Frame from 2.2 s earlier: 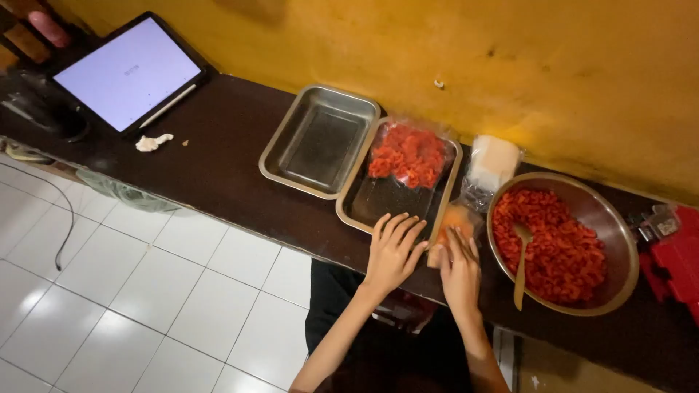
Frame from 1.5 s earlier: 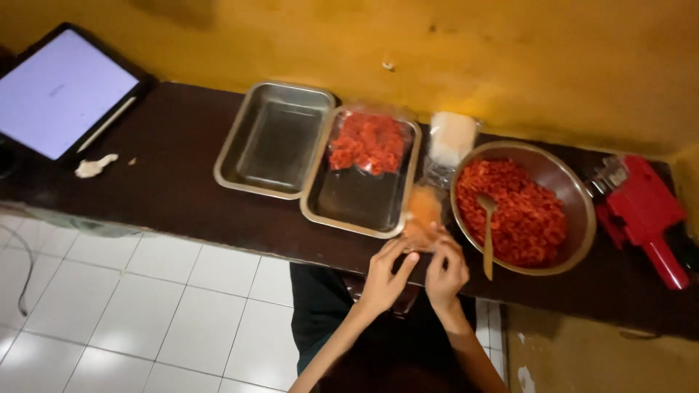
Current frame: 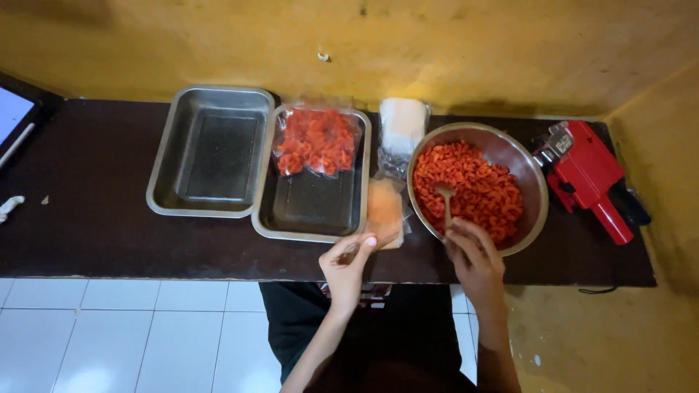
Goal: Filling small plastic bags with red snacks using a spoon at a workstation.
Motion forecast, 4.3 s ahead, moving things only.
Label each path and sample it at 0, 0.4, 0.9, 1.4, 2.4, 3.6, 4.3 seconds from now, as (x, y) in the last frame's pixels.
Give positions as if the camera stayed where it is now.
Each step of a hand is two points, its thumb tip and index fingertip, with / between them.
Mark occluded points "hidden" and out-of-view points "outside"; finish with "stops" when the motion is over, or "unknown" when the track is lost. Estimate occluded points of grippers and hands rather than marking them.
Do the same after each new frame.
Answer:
metal spoon: (448, 216) (491, 242) (478, 251) (442, 255) (499, 227) (506, 219) (482, 224)
small clear plastic bag: (377, 229) (383, 231) (383, 233) (400, 248) (405, 226) (412, 211) (406, 213)
left hand: (373, 240)/(371, 234) (373, 238)/(374, 237) (375, 239)/(374, 237) (398, 250)/(391, 238) (405, 226)/(406, 222) (411, 216)/(412, 209) (413, 220)/(413, 211)
right hand: (447, 244)/(446, 231) (538, 260)/(552, 261) (515, 262)/(532, 260) (469, 249)/(464, 253) (531, 239)/(514, 229) (567, 214)/(549, 222) (535, 218)/(510, 226)

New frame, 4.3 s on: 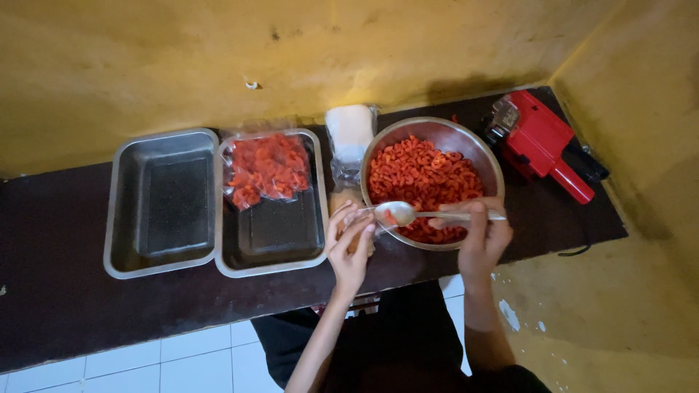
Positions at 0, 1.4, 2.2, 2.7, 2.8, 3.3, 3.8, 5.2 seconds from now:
metal spoon: (439, 215) (470, 205) (438, 201) (440, 202) (442, 203) (445, 201) (459, 193) (447, 199)
small clear plastic bag: (368, 218) (356, 231) (347, 218) (346, 217) (347, 217) (348, 217) (350, 217) (343, 222)
left hand: (373, 225)/(371, 217) (331, 225)/(339, 211) (319, 224)/(318, 201) (327, 225)/(322, 201) (326, 225)/(322, 200) (326, 225)/(323, 202) (328, 225)/(325, 202) (323, 222)/(323, 201)
right hand: (483, 201)/(464, 213) (533, 209)/(503, 208) (477, 182)/(457, 196) (480, 183)/(459, 195) (481, 180)/(464, 193) (483, 177)/(467, 189) (514, 175)/(497, 185) (485, 188)/(462, 197)

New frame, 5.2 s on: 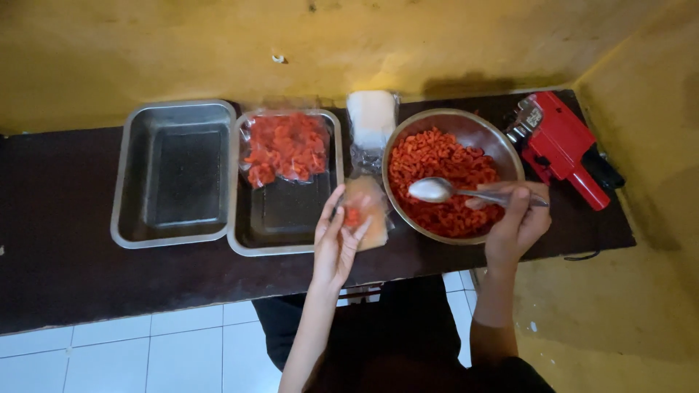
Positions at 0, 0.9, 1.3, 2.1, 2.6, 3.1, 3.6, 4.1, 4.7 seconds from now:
metal spoon: (475, 194) (450, 194) (455, 190) (470, 191) (451, 202) (476, 197) (461, 205) (468, 203) (444, 205)
small clear plastic bag: (359, 210) (360, 222) (364, 218) (374, 213) (377, 214) (362, 208) (359, 208) (361, 210) (371, 213)
left hand: (340, 208)/(340, 186) (344, 215)/(350, 202) (350, 215)/(353, 198) (356, 213)/(354, 194) (359, 218)/(365, 202) (343, 213)/(348, 197) (343, 213)/(345, 197) (346, 213)/(349, 197) (357, 220)/(361, 204)
right hand: (518, 186)/(490, 193) (483, 182)/(462, 193) (497, 174)/(480, 184) (525, 177)/(504, 186) (487, 198)/(466, 201) (524, 192)/(498, 197) (501, 190)/(478, 201) (519, 181)/(502, 194) (484, 210)/(462, 210)

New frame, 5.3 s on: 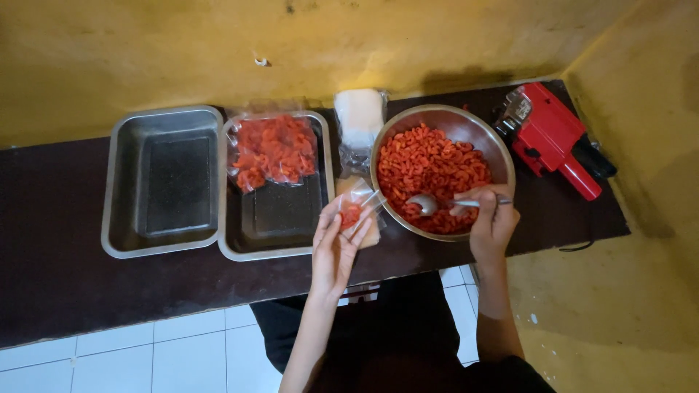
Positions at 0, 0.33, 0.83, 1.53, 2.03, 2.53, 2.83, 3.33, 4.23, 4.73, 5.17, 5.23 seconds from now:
metal spoon: (457, 203) (464, 197) (474, 188) (438, 188) (453, 182) (442, 179) (436, 182) (431, 192) (422, 200) (434, 193) (429, 193) (425, 194)
small clear plastic bag: (355, 209) (356, 208) (362, 211) (365, 215) (364, 215) (370, 217) (372, 218) (366, 215) (365, 218) (369, 221) stops
left hand: (338, 215)/(342, 197) (339, 215)/(342, 197) (345, 218)/(351, 199) (352, 221)/(358, 203) (350, 219)/(355, 202) (351, 223)/(358, 207) (358, 222)/(365, 204) (353, 223)/(357, 205) (351, 223)/(356, 205) (355, 225)/(358, 206) (359, 224)/(367, 204) (358, 224)/(367, 205)
right hand: (491, 190)/(471, 199) (498, 177)/(477, 190) (536, 175)/(515, 183) (479, 167)/(458, 181) (508, 157)/(489, 171) (482, 151)/(461, 167) (462, 157)/(442, 169) (465, 175)/(447, 183) (454, 195)/(436, 200) (466, 163)/(452, 179) (465, 156)/(451, 173) (462, 155)/(448, 172)

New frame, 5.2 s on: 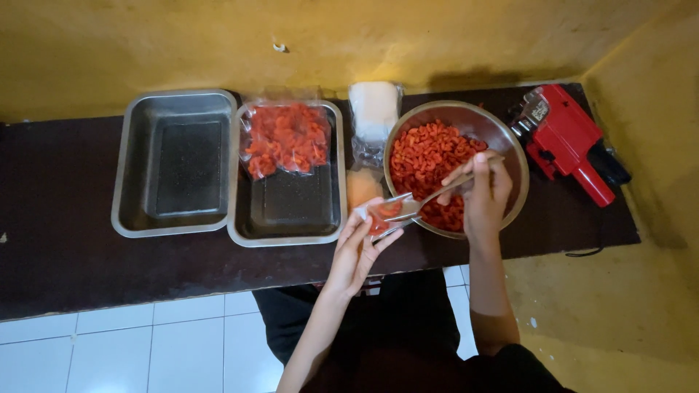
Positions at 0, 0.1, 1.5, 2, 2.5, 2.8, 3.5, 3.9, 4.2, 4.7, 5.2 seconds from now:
metal spoon: (442, 190) (439, 191) (443, 200) (438, 204) (474, 191) (463, 197) (472, 197) (478, 196) (494, 187) (465, 193) (461, 190)
small clear plastic bag: (383, 216) (385, 216) (379, 216) (372, 215) (366, 209) (369, 208) (375, 208) (375, 209) (379, 212) (373, 216) (357, 209)
left hand: (370, 217)/(379, 198) (369, 218)/(379, 199) (367, 218)/(377, 206) (380, 221)/(376, 202) (353, 210)/(356, 200) (347, 211)/(357, 200) (353, 211)/(363, 197) (354, 212)/(365, 195) (358, 216)/(366, 200) (361, 221)/(367, 201) (342, 214)/(348, 196)
right hand: (482, 155)/(466, 171) (479, 153)/(463, 170) (488, 195)/(464, 198) (477, 202)/(458, 206) (498, 179)/(482, 185) (492, 191)/(471, 198) (514, 173)/(485, 186) (528, 172)/(505, 187) (558, 173)/(531, 180) (524, 192)/(492, 192) (496, 179)/(473, 184)

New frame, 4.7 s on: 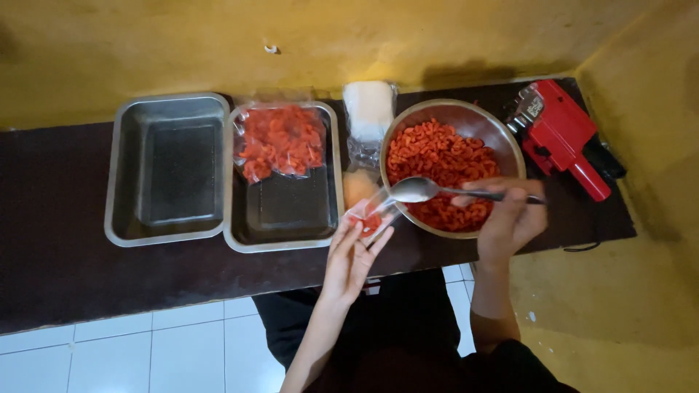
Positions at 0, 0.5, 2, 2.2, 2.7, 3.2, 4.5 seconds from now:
metal spoon: (464, 192) (460, 189) (456, 176) (450, 175) (447, 175) (474, 180) (415, 198)
small clear plastic bag: (372, 217) (356, 210) (366, 208) (366, 208) (360, 208) stops
left hand: (361, 222)/(365, 202) (341, 216)/(347, 197) (351, 215)/(355, 198) (351, 216)/(354, 197) (346, 215)/(347, 195) (350, 216)/(352, 194) (355, 216)/(353, 199)
right hand: (524, 191)/(492, 191) (495, 177)/(471, 182) (502, 159)/(478, 166) (491, 160)/(467, 169) (488, 159)/(466, 168) (533, 161)/(509, 174) (402, 233)/(400, 213)

